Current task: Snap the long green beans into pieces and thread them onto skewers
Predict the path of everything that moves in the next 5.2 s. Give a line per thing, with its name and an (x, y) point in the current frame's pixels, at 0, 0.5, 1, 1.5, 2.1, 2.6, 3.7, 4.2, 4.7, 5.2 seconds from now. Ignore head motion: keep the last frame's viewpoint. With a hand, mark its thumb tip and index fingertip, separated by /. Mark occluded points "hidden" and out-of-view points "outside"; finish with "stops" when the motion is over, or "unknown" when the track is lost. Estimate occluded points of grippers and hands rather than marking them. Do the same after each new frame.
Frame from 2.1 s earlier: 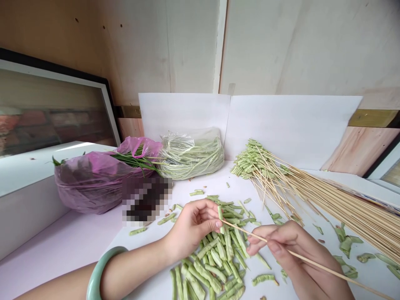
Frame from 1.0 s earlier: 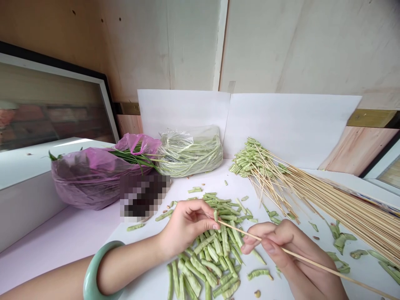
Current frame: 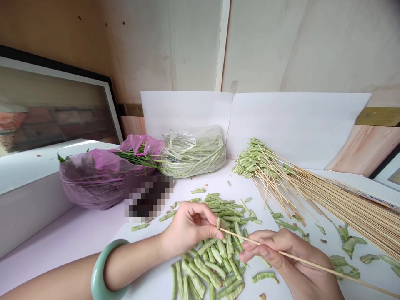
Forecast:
bamboo skewer: (306, 262) (308, 265) (308, 251) (308, 259) (317, 273) (316, 259) (317, 258) (316, 263) (317, 267) (308, 250)
green bean piece: (219, 226) (219, 226) (220, 217) (220, 223) (228, 242) (235, 237) (239, 220) (238, 225) (233, 231) (235, 228)
green bean piece: hidden hidden hidden hidden hidden hidden (219, 210) (219, 213) (221, 224) (230, 226)
left hand: (227, 238)/(216, 227) (227, 237)/(217, 227) (227, 224)/(222, 218) (228, 234)/(221, 225) (236, 254)/(230, 244) (204, 206)/(215, 204) (227, 218)/(226, 212) (227, 223)/(226, 213) (230, 236)/(227, 229) (230, 232)/(229, 219)
right hand: (260, 245)/(266, 262) (255, 245)/(263, 261) (258, 231)/(266, 246) (254, 242)/(262, 253) (249, 254)/(254, 262) (255, 235)/(260, 254) (265, 229)/(270, 244) (261, 235)/(263, 251) (255, 241)/(257, 257) (257, 231)/(260, 246)

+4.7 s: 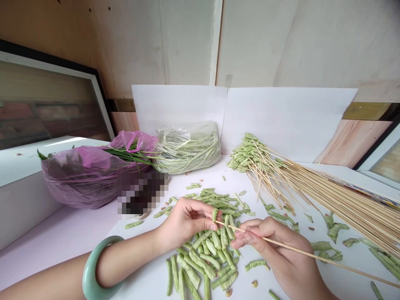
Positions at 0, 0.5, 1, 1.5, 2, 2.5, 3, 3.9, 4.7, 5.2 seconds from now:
bamboo skewer: (305, 253) (297, 238) (301, 224) (302, 240) (303, 243) (304, 248) (301, 249) (285, 227) (284, 242) (282, 241)
green bean piece: (227, 224) (229, 221) (243, 208) (235, 216) (234, 218) (232, 222) (225, 226) (218, 216) (223, 228) (222, 229)
green bean piece: (215, 217) (224, 220) (239, 207) (230, 215) (230, 216) (227, 220) (221, 224) (214, 214) (219, 225) (218, 226)
green bean piece: hidden hidden (208, 233) (214, 209) (213, 209) (213, 213) (218, 221) (209, 213) (214, 224) (213, 225)
left hand: (223, 229)/(222, 222) (224, 225)/(223, 213) (203, 238)/(200, 240) (222, 211)/(215, 212) (223, 216)/(213, 213) (221, 222)/(212, 218) (229, 238)/(218, 229) (224, 228)/(215, 224) (231, 244)/(219, 231) (230, 244)/(219, 233)
right hand: (248, 233)/(250, 248) (250, 222)/(252, 237) (262, 208)/(265, 220) (258, 220)/(259, 237) (257, 224)/(258, 239) (253, 229)/(258, 246) (246, 232)/(251, 249) (250, 217)/(258, 231) (240, 229)/(248, 245) (237, 232)/(244, 241)

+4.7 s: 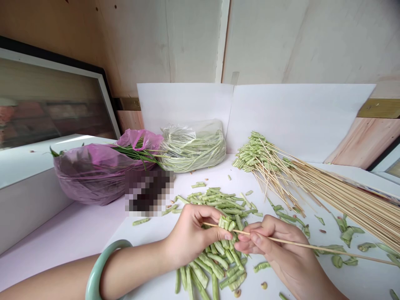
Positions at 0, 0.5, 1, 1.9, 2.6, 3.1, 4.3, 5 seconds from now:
bamboo skewer: (299, 244) (296, 244) (294, 210) (305, 208) (305, 215) (304, 218) (312, 227) (309, 230)
green bean piece: (232, 227) (231, 229) (256, 203) (256, 204) (254, 208) (253, 208) (249, 210) (247, 212)
green bean piece: (227, 225) (227, 226) (251, 201) (252, 203) (249, 206) (249, 207) (245, 209) (243, 210)
green bean piece: (223, 223) (222, 224) (246, 200) (248, 202) (245, 205) (244, 205) (239, 207) (238, 209)
left hand: (241, 244)/(228, 231) (240, 245)/(228, 232) (210, 202)/(217, 196) (220, 209)/(218, 207) (222, 198)/(222, 201) (223, 201)/(221, 196) (221, 202)/(222, 200) (223, 208)/(218, 206)
right hand: (251, 229)/(259, 246) (247, 232)/(255, 242) (274, 204)/(275, 208) (275, 201)/(273, 208) (276, 206)/(275, 214) (274, 208)/(275, 217) (269, 213)/(277, 227) (268, 215)/(276, 230)

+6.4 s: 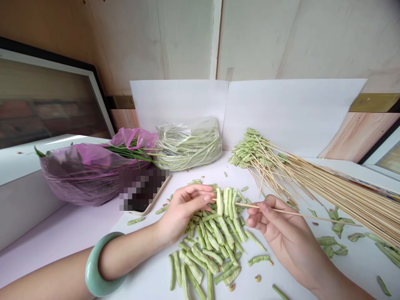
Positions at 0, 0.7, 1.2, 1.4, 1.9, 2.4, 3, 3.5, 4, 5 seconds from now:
bamboo skewer: (288, 212) (292, 201) (289, 204) (290, 205) (290, 205) (290, 210) (284, 215) (283, 217) (288, 199) (286, 206)
green bean piece: (235, 203) (248, 194) (242, 199) (242, 199) (242, 199) (238, 202) (233, 206) (231, 206) (250, 190) (240, 200)
green bean piece: (231, 203) (243, 194) (238, 198) (238, 198) (238, 199) (235, 201) (229, 205) (227, 205) (246, 188) (236, 199)
green bean piece: (226, 202) (240, 193) (235, 197) (234, 197) (234, 198) (230, 200) (224, 204) (223, 204) (242, 186) (232, 198)
green bean piece: (219, 201) (233, 193) (228, 197) (227, 197) (228, 198) (224, 200) (219, 204) (217, 204) (236, 185) (226, 197)
green bean piece: hidden (211, 197) (208, 195) (209, 196) (209, 197) (210, 199) (213, 203) (213, 202) (231, 183) (222, 196)
left hand: (212, 196)/(212, 192) (215, 200)/(214, 202) (214, 195)/(215, 201) (214, 196)/(216, 200) (216, 198)/(216, 200) (215, 200)/(217, 198) (221, 205)/(219, 204) (220, 205)/(217, 205) (220, 235)/(230, 235) (210, 188)/(208, 193)
right hand: (260, 202)/(262, 211) (274, 193)/(278, 201) (270, 198)/(273, 208) (271, 198)/(274, 208) (268, 199)/(272, 208) (264, 202)/(268, 213) (257, 208)/(263, 219) (255, 207)/(262, 219) (278, 192)/(282, 201) (266, 198)/(268, 208)

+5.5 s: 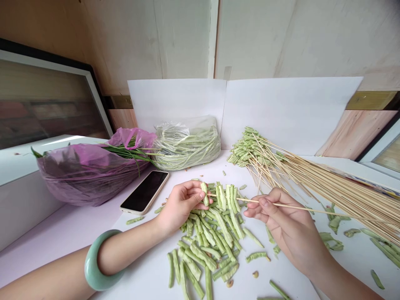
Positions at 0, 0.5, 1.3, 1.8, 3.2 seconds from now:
bamboo skewer: (283, 206) (283, 214) (272, 207) (267, 193) (295, 119)
green bean piece: (236, 198) (229, 204) (223, 201) (218, 192) (286, 92)
green bean piece: (232, 197) (226, 203) (220, 200) (214, 192) (286, 90)
green bean piece: (228, 197) (222, 202) (216, 199) (211, 192) (285, 87)
green bean piece: (223, 197) (216, 201) (210, 199) (206, 192) (284, 85)
green bean piece: (218, 196) (212, 200) (206, 198) (202, 192) (284, 83)
green bean piece: (205, 194) (208, 199) (202, 196) (197, 193) (283, 81)
left hand: (211, 192)/(209, 192) (216, 199)/(210, 195) (212, 197)/(208, 198) (205, 185)/(203, 193) (196, 183)/(193, 176)
right hand: (261, 199)/(266, 208) (253, 206)/(259, 217) (256, 200)/(254, 202) (265, 189)/(266, 192) (302, 141)/(297, 148)

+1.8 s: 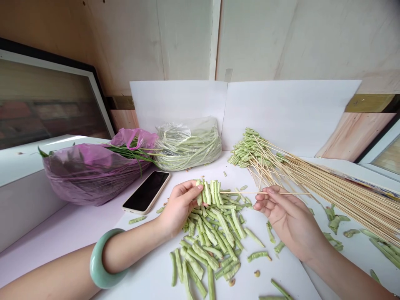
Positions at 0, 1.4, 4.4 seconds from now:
bamboo skewer: (269, 193) (295, 121) hidden
green bean piece: (219, 193) (287, 95) hidden
green bean piece: (216, 193) (286, 93) hidden
green bean piece: (212, 193) (286, 90) hidden
green bean piece: (208, 193) (285, 88) hidden
green bean piece: (204, 193) (284, 86) hidden
green bean piece: (199, 193) (284, 84) hidden
left hand: (207, 185)/(205, 193) (198, 183)/(195, 176) (198, 203)/(211, 196)
right hand: (267, 190)/(267, 192) (302, 142)/(297, 150) (364, 174)/(358, 170)

